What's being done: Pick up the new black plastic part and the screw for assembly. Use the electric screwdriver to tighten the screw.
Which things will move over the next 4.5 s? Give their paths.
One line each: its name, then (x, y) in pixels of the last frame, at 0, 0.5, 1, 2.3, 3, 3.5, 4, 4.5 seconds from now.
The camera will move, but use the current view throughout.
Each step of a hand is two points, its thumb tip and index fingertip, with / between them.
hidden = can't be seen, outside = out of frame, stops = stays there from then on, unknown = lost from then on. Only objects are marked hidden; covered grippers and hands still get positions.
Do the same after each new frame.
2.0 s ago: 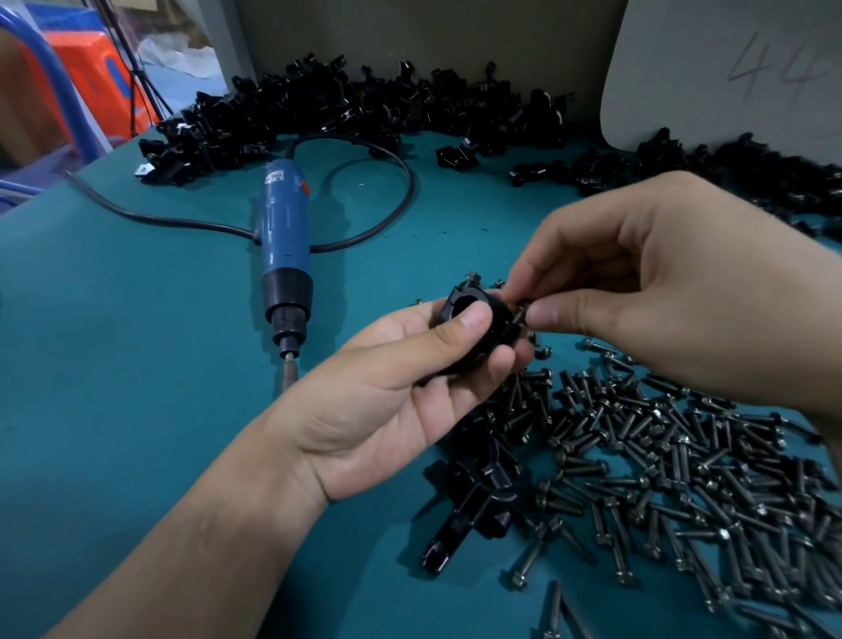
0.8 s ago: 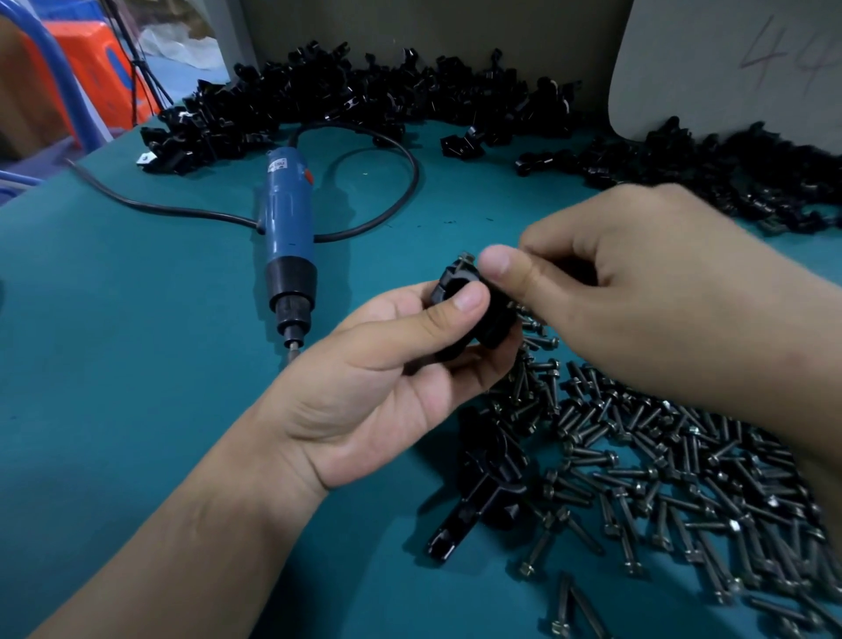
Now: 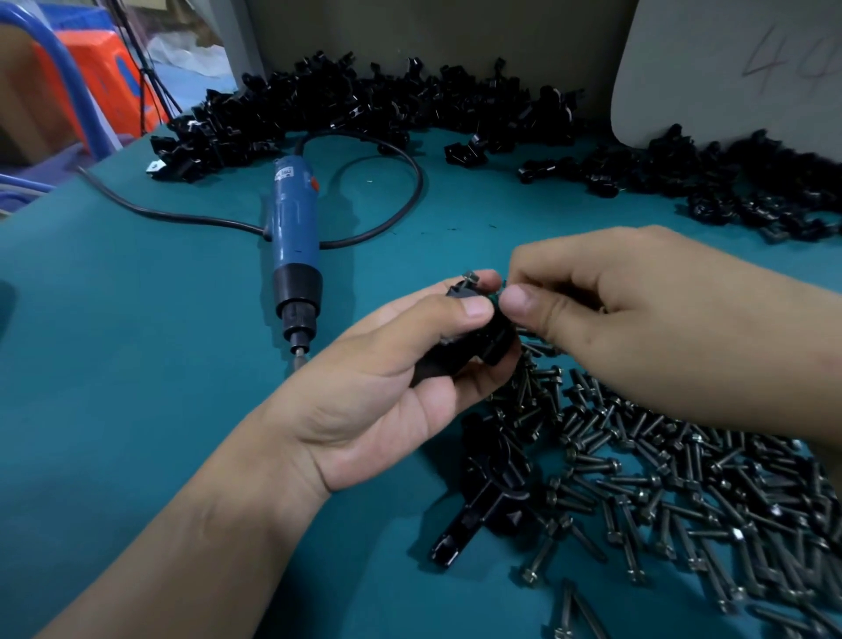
black plastic clamp with screws: (471, 329) (478, 334) (472, 331) (470, 323) (130, 244) (242, 253) hidden hidden
blue electric screwdriver: (296, 254) (296, 254) (296, 254) (296, 254) (306, 259) (406, 193) hidden hidden
left hand: (489, 312)/(509, 284) (490, 316)/(526, 296) (489, 311)/(528, 296) (481, 303)/(519, 292) (165, 215)/(154, 221) (287, 261)/(258, 231) unknown
right hand: (502, 279)/(510, 329) (489, 290)/(530, 357) (476, 263)/(533, 337) (474, 271)/(507, 340) (246, 254)/(317, 228) (357, 104)/(375, 140) unknown

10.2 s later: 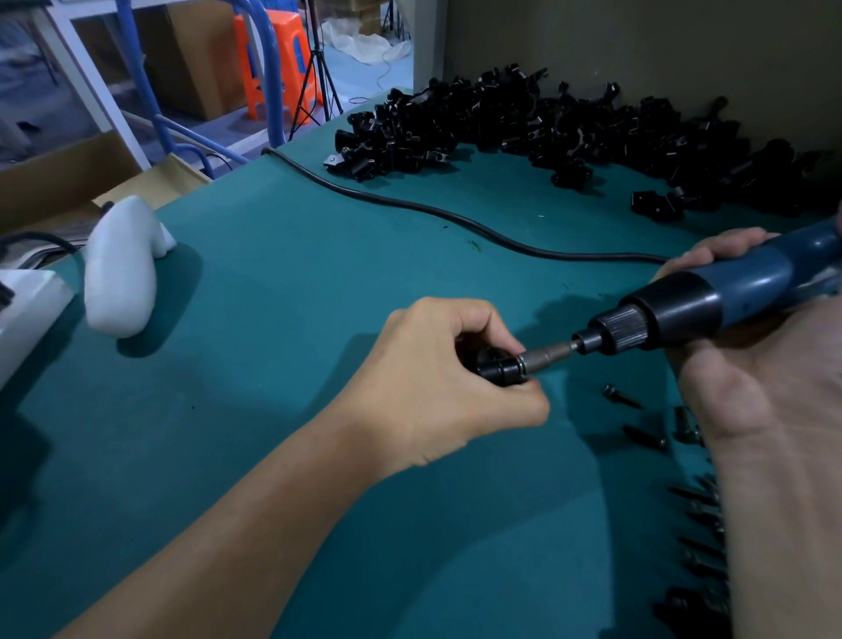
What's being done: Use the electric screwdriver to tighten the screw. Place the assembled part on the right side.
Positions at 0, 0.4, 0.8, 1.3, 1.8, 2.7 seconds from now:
black plastic clamp with screws: hidden hidden hidden (397, 258) (354, 252) (590, 327)
blue electric screwdriver: hidden hidden hidden (638, 284) (505, 303) (468, 263)

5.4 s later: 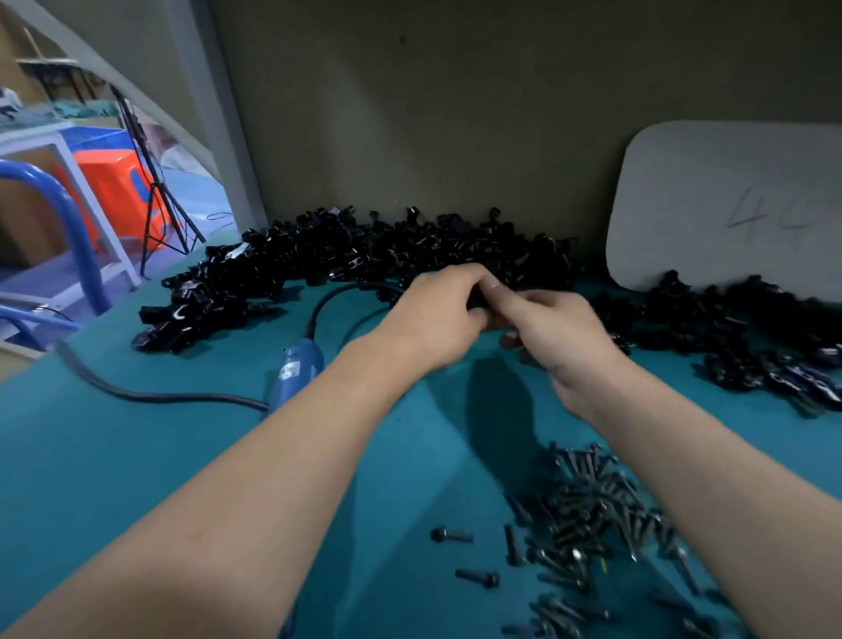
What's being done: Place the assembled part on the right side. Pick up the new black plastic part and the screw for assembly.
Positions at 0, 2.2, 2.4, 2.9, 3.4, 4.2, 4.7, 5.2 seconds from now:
black plastic clamp body: hidden (691, 333) (688, 315) (683, 283) (608, 629) (534, 610) (542, 628) (546, 638)
black plastic clamp cap: hidden (688, 316) (691, 320) (748, 298) (656, 617) hidden hidden hidden
left hand: (484, 314)/(487, 301) (738, 347)/(697, 392) (681, 309)/(678, 320) (705, 277)/(697, 295) outside/(626, 523) (558, 638)/(547, 570) outside/(564, 583) outside/(574, 601)
right hand: (423, 293)/(423, 331) (682, 327)/(688, 329) (684, 326)/(683, 318) (728, 303)/(722, 282) outside/(658, 595) outside outside/(585, 604) outside/(587, 620)

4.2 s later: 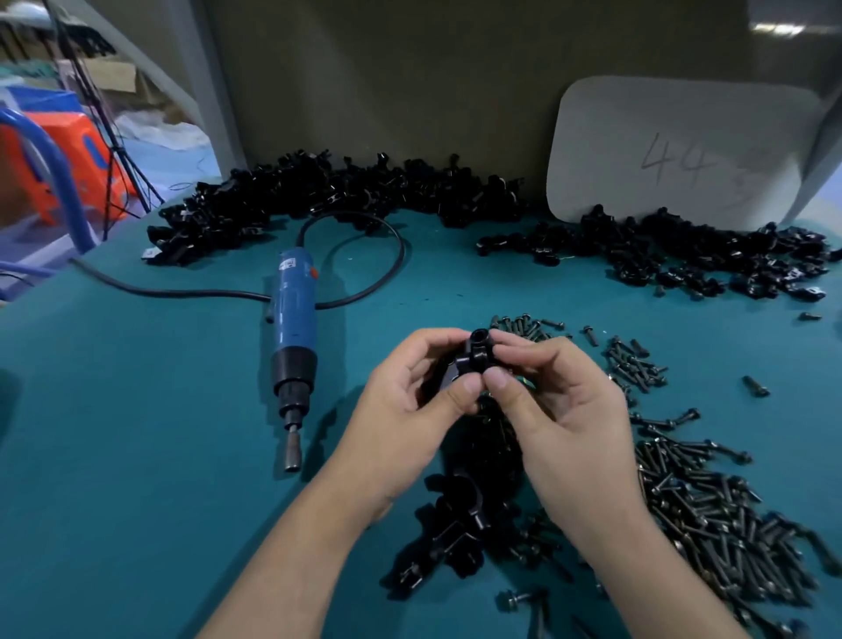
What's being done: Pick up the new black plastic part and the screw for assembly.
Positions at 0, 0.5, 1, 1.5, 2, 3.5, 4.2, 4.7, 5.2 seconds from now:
black plastic clamp body: (467, 361) (471, 368) (473, 371) (472, 376) (473, 374) (458, 365) (475, 379) (476, 387) (483, 391)
metal screw: hidden hidden hidden hidden hidden hidden (632, 416) (559, 358) (509, 369)
left hand: (483, 381)/(477, 345) (490, 389)/(486, 346) (497, 396)/(490, 348) (502, 395)/(486, 361) (497, 394)/(487, 355) (455, 358)/(456, 350) (476, 377)/(477, 365) (484, 386)/(485, 370) (502, 403)/(499, 379)
right hand: (488, 379)/(494, 360) (499, 387)/(497, 349) (497, 391)/(497, 355) (494, 395)/(492, 362) (496, 392)/(493, 358) (619, 493)/(619, 443) (610, 376)/(586, 348) (567, 360)/(542, 352) (514, 390)/(512, 375)

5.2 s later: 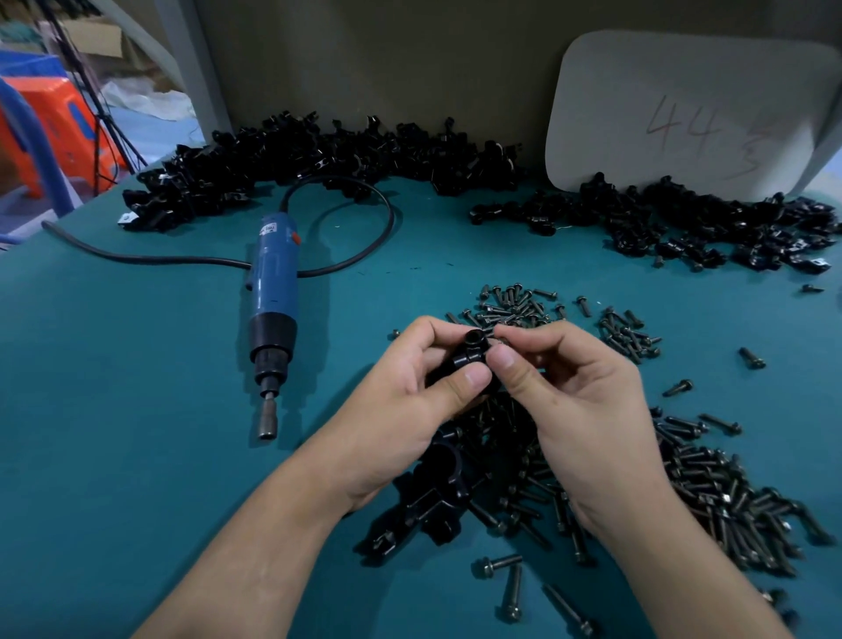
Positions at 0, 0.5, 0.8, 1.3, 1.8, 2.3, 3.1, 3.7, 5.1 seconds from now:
metal screw: (492, 335) (492, 361) (491, 359) (489, 357) (490, 365) (490, 363) (489, 361) (480, 360) (484, 366)
left hand: (484, 370)/(484, 346) (480, 376)/(466, 352) (482, 387)/(470, 351) (489, 374)/(471, 346) (482, 375)/(479, 349) (487, 378)/(477, 354) (477, 376)/(474, 347) (482, 380)/(490, 344) (492, 379)/(499, 356)
right hand: (496, 357)/(495, 341) (492, 364)/(492, 364) (497, 353)/(487, 361) (488, 369)/(478, 351) (487, 371)/(483, 362) (490, 351)/(495, 380) (488, 367)/(477, 344) (490, 355)/(481, 353) (499, 356)/(488, 371)

